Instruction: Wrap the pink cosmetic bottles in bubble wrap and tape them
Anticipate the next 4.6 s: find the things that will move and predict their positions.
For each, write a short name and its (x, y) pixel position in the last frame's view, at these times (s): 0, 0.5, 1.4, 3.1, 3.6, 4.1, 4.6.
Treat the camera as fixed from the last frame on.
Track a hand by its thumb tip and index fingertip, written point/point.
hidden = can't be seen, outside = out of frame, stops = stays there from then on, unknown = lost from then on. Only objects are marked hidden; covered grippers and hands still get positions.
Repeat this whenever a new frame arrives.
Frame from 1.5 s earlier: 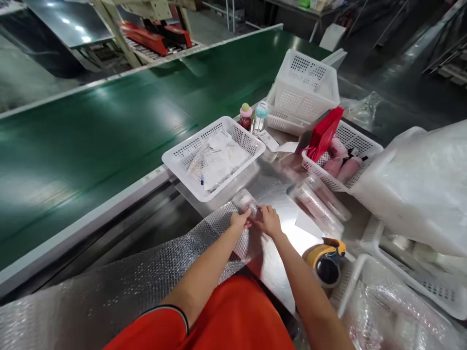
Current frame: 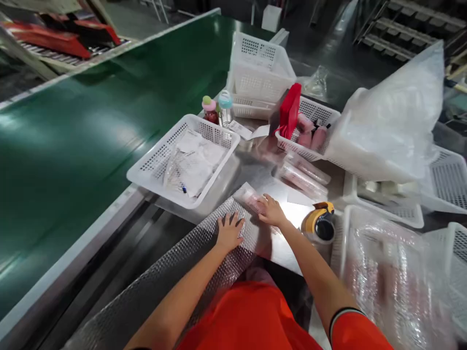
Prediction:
long bubble wrap sheet: (179, 272) (193, 264) (168, 281) hidden hidden hidden hidden
black utility knife: (303, 249) (307, 252) (241, 219) hidden hidden (309, 265) (309, 265)
left hand: (241, 238)/(244, 220) (237, 231)/(238, 212) (231, 229)/(228, 208) (249, 220)/(251, 217) unknown
right hand: (259, 216)/(256, 201) (304, 247)/(309, 242) (248, 223)/(248, 223) (260, 211)/(263, 195) (261, 211)/(265, 196) unknown

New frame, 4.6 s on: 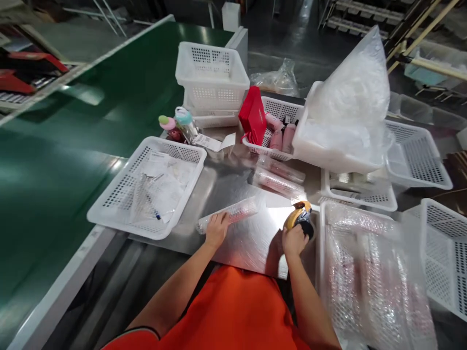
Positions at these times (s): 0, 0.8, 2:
yellow tape dispenser: (300, 223) (230, 216) (236, 239)
right hand: (286, 229)/(294, 226) (232, 209)/(232, 220) (241, 240)/(240, 248)

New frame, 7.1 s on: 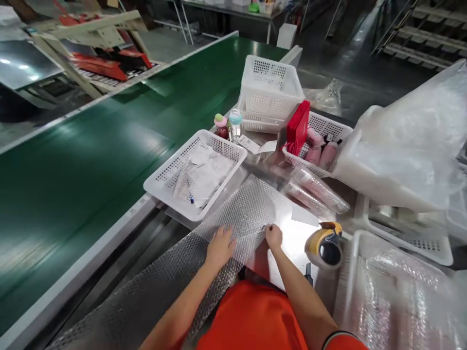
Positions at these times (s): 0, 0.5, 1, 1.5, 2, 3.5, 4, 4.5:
pink cosmetic bottle: (313, 155) (322, 149) (318, 147) (237, 199) (257, 211) (248, 205) (251, 207) (254, 211)
long bubble wrap sheet: (193, 267) (242, 216) (242, 216) (242, 216) (242, 216) (186, 260) (185, 260) (181, 266)
left hand: (238, 242)/(235, 230) (238, 242)/(233, 216) (240, 239)/(233, 215) unknown
right hand: (268, 227)/(265, 231) (312, 151)/(314, 148) (311, 144)/(320, 150) (238, 205)/(240, 191) (257, 222)/(260, 205) (248, 213)/(244, 211) (254, 216)/(250, 216) (249, 226)/(245, 223)

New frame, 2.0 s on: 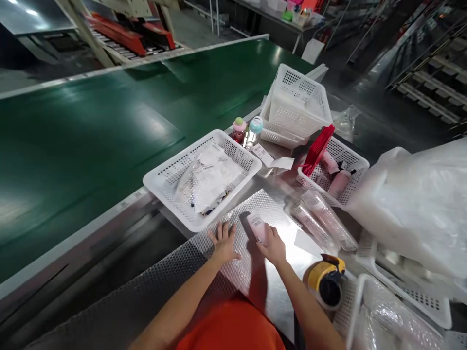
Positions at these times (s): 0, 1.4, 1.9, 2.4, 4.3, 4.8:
pink cosmetic bottle: (260, 231) (255, 226) (256, 226) (259, 231) (246, 234) (229, 248)
long bubble wrap sheet: (182, 277) (175, 280) (174, 276) (168, 282) (137, 319) (98, 345)
right hand: (259, 242)/(264, 224) (253, 234)/(249, 230) (258, 238)/(253, 236) (249, 246)/(245, 240) (247, 248)/(252, 228) (225, 263)/(224, 248)

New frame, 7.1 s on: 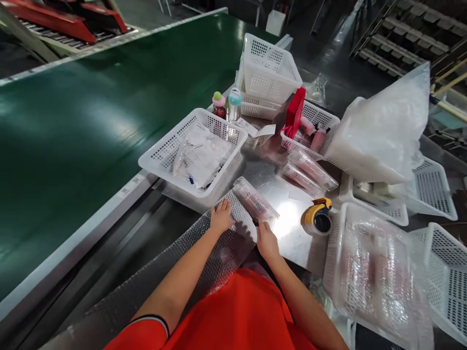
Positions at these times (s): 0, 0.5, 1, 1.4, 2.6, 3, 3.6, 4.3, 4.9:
long bubble wrap sheet: (182, 267) (166, 273) (178, 266) (179, 265) hidden hidden hidden hidden hidden
black utility knife: (261, 227) (237, 202) (300, 263) (301, 244) stops
yellow tape dispenser: (318, 217) (318, 217) (318, 217) (318, 217) (318, 217) (318, 217) (318, 217) (311, 223) (263, 207)
left hand: (232, 220)/(232, 202) (227, 221)/(230, 200) (232, 221)/(231, 202) (231, 221)/(231, 203) (247, 207)/(243, 209) unknown
right hand: (262, 228)/(259, 217) (240, 206)/(234, 196) (308, 267)/(301, 252) (264, 210)/(265, 199) (259, 208)/(255, 195) (255, 208)/(257, 196) (258, 212)/(260, 202) (309, 226)/(309, 231) (270, 202)/(266, 211)

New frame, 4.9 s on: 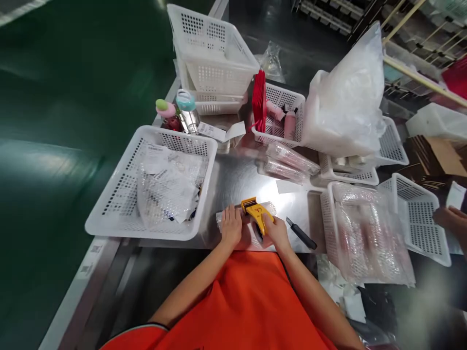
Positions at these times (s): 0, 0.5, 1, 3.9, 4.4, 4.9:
pink cosmetic bottle: (244, 215) (247, 212) (247, 218) (282, 208) (286, 192) (290, 181)
yellow tape dispenser: (258, 219) (265, 250) (257, 245) (309, 221) stops
left hand: (237, 217)/(240, 209) (244, 221)/(242, 202) (252, 225)/(249, 215) (294, 195)/(279, 187) (277, 194)/(271, 186) (284, 197)/(284, 190)
right hand: (264, 213)/(262, 223) (270, 245)/(267, 254) (266, 245)/(261, 252) (299, 198)/(286, 199) unknown

